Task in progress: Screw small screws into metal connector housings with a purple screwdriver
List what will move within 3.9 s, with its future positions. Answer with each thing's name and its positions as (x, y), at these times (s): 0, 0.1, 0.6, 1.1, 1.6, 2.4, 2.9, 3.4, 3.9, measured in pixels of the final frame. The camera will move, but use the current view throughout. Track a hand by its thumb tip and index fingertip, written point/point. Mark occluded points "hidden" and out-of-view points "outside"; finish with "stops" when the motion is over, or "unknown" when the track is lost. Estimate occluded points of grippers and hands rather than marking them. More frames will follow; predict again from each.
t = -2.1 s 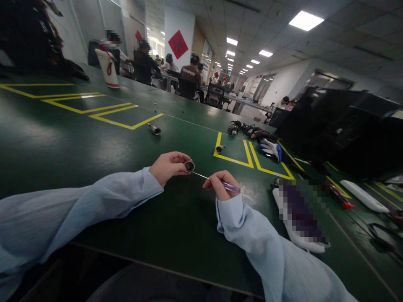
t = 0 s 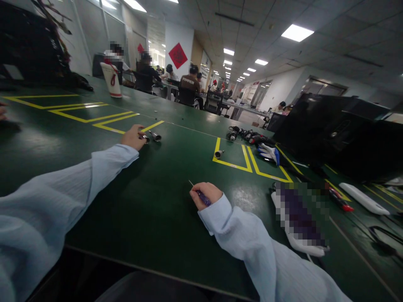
purple screwdriver: (201, 195) (200, 196) (205, 193) (203, 195) (212, 189) (218, 198) (222, 187) stops
metal connector housing: (144, 137) (144, 136) (145, 138) (147, 137) (154, 147) (201, 183) stops
left hand: (148, 139)/(145, 130) (149, 140)/(146, 129) (189, 192)/(198, 182) (151, 141)/(150, 131) (159, 156)/(157, 148) (207, 190)/(202, 186) stops
right hand: (192, 192)/(190, 194) (192, 192)/(190, 195) (196, 189)/(194, 192) (196, 191)/(193, 194) (203, 184)/(198, 189) (211, 191)/(207, 196) (219, 182)/(214, 187) stops

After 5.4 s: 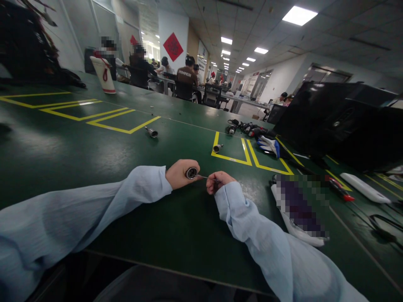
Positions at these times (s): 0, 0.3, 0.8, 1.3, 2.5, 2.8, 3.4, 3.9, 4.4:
left hand: (202, 177)/(195, 177) (201, 178)/(196, 177) (202, 179)/(196, 178) (202, 183)/(197, 181) (203, 180)/(196, 178) (202, 183)/(196, 181) (202, 183)/(196, 181) (202, 181)/(196, 179) (202, 187)/(197, 182)
right hand: (213, 175)/(211, 179) (213, 175)/(210, 180) (214, 175)/(212, 179) (209, 180)/(205, 187) (215, 176)/(210, 181) (212, 178)/(209, 183) (213, 177)/(209, 182) (215, 175)/(211, 179) (209, 180)/(205, 188)

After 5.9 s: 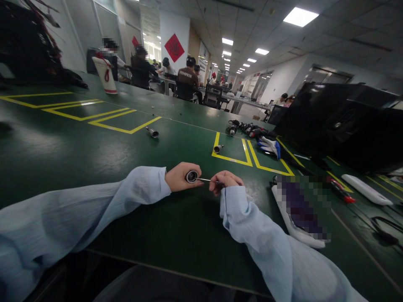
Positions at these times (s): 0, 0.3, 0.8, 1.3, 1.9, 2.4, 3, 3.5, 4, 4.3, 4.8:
purple screwdriver: (218, 183) (217, 183) (214, 181) (217, 168) (235, 149) (210, 160) (164, 199) (211, 207) (208, 206) (208, 192) (206, 195)
metal connector housing: (191, 176) (190, 172) (191, 171) (212, 159) (220, 154) (227, 151) stops
metal connector housing: (153, 133) (153, 133) (153, 133) (153, 133) (153, 133) (153, 133) (154, 132) (174, 166) (182, 184) stops
left hand: (203, 185)/(197, 181) (203, 182)/(196, 178) (202, 181)/(198, 174) (199, 172)/(199, 153) (198, 173)/(200, 162) (169, 140)/(168, 135) (161, 138)/(158, 133) (188, 178)/(182, 170) (197, 190)/(189, 189) (196, 187)/(189, 186) (195, 185)/(187, 187)
right hand: (216, 177)/(213, 182) (213, 178)/(209, 184) (202, 178)/(203, 179) (210, 163)/(211, 165) (234, 153)/(229, 153) (210, 162)/(206, 160) (161, 207)/(159, 202) (201, 204)/(196, 210) (200, 200)/(196, 207) (205, 187)/(204, 193) (202, 189)/(200, 197)

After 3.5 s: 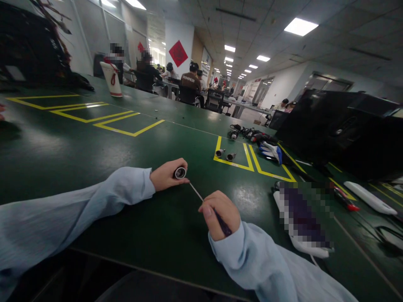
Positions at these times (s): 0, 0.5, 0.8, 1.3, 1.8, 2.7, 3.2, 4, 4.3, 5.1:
purple screwdriver: (213, 212) (209, 211) (210, 197) (208, 201) (211, 194) (213, 202) (211, 195) (212, 193) (214, 198) (213, 199)
metal connector housing: (180, 173) (186, 189) (186, 187) (186, 187) (186, 184) (187, 191) (186, 185) (186, 187) stops
left hand: (190, 182)/(184, 174) (198, 194)/(191, 193) (198, 191)/(191, 191) (197, 189)/(189, 191) (198, 189)/(189, 188) (197, 197)/(191, 195) (199, 193)/(191, 191) (199, 195)/(192, 193) stops
right hand: (204, 209)/(199, 215) (202, 205)/(198, 212) (208, 192)/(206, 198) (204, 194)/(202, 201) (209, 188)/(209, 194) (205, 196)/(203, 204) (211, 188)/(209, 195) (214, 186)/(210, 193) (209, 193)/(207, 200) (208, 192)/(207, 200)

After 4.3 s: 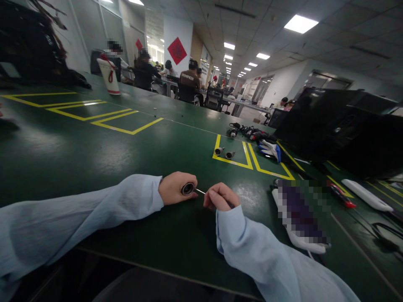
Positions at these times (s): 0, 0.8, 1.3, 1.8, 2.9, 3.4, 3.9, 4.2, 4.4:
metal connector housing: (188, 188) (187, 189) (186, 192) (184, 184) (184, 185) (183, 183) stops
right hand: (209, 191)/(207, 199) (208, 191)/(207, 199) (210, 192)/(210, 198) (211, 189)/(211, 196) (207, 190)/(202, 197) (207, 191)/(203, 198) (200, 204)/(202, 206) (202, 198)/(198, 200) (196, 196)/(199, 195)

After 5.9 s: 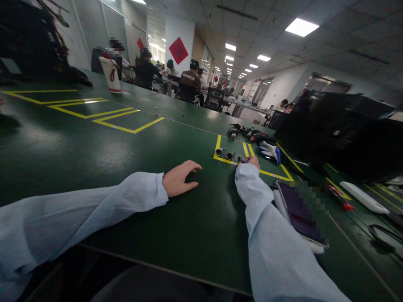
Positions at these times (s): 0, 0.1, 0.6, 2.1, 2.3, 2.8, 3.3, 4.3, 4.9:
purple screwdriver: (249, 158) (249, 158) (187, 182) (205, 185) (205, 186) (203, 187) (225, 184) (220, 184) (217, 190)
metal connector housing: (242, 160) (241, 160) (239, 161) (195, 184) (196, 185) (197, 175) (194, 171) (195, 169) (195, 172)
left hand: (198, 184)/(203, 170) (198, 184)/(202, 172) (195, 193)/(204, 190) (193, 194)/(203, 176) (192, 197)/(205, 176) (193, 189)/(204, 176) (194, 182)/(199, 164) (193, 168)/(196, 162) (195, 175)/(198, 165)

